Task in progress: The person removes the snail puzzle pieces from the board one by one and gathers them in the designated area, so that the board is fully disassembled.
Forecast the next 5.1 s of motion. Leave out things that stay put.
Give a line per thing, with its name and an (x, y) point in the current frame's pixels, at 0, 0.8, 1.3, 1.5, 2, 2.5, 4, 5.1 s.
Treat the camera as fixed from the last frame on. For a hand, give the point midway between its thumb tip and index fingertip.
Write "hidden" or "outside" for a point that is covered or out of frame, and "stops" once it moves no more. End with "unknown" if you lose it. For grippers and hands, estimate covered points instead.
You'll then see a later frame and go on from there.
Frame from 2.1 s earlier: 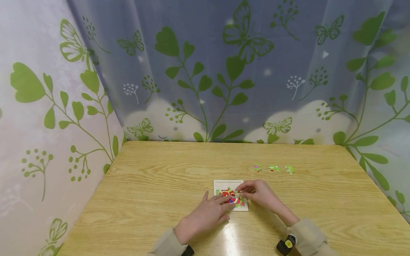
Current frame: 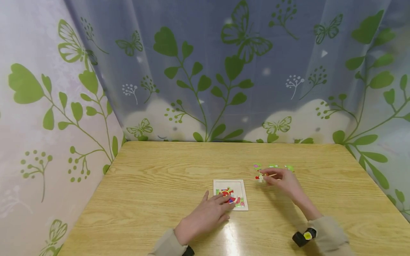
white puzzle piece with red tab: (261, 178) (289, 176) (291, 180) stops
right hand: (259, 172) (286, 171) (289, 174) (289, 176) (290, 174) (285, 165) (235, 176) (227, 181)

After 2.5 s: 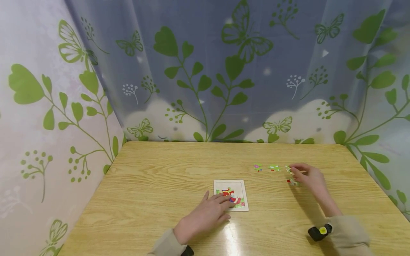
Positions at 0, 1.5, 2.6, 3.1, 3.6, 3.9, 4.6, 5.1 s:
red and yellow striped puzzle piece: (229, 193) (229, 193) (229, 194) (230, 193) (229, 193) (233, 185) (258, 175) (275, 175)
right hand: (286, 165) (235, 176) (228, 181) (226, 186) (227, 186) (232, 177) (255, 167) (272, 167)

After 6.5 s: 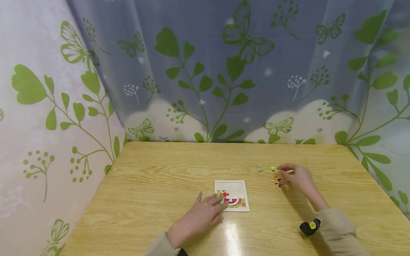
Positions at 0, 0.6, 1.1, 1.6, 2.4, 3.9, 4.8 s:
green-edged puzzle piece with red patch: (222, 193) (222, 193) (222, 193) (222, 193) (222, 194) (232, 183) (259, 173)
right hand: (274, 168) (263, 166) (247, 170) (231, 177) (223, 183) (231, 177) (256, 168)

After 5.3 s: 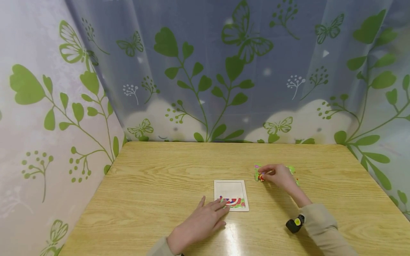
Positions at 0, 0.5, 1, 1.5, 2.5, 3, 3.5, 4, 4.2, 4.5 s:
right hand: (257, 172) (256, 173) (253, 170) (245, 176) (237, 189) (238, 190) (238, 195) (238, 196) (238, 194) (239, 189)

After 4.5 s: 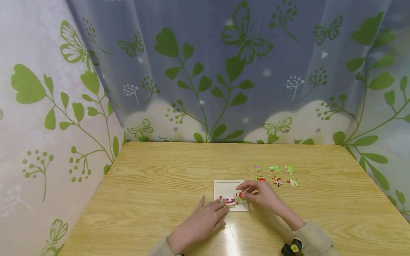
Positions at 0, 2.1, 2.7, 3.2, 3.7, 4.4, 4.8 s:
red and green corner puzzle piece: (240, 197) (272, 188) (283, 187) (293, 188) (297, 191) stops
right hand: (238, 189) (267, 180) (278, 180) (288, 180) (292, 184) stops

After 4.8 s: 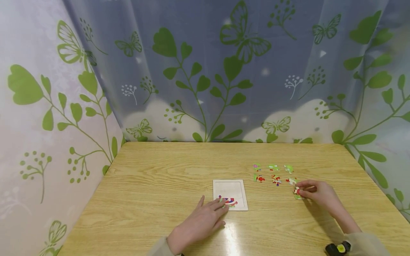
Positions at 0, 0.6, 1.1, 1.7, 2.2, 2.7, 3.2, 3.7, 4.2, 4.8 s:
right hand: (292, 186) (292, 186) (292, 181) (283, 174) (268, 172) (248, 178) (235, 185) (231, 191) (230, 193) (230, 197)

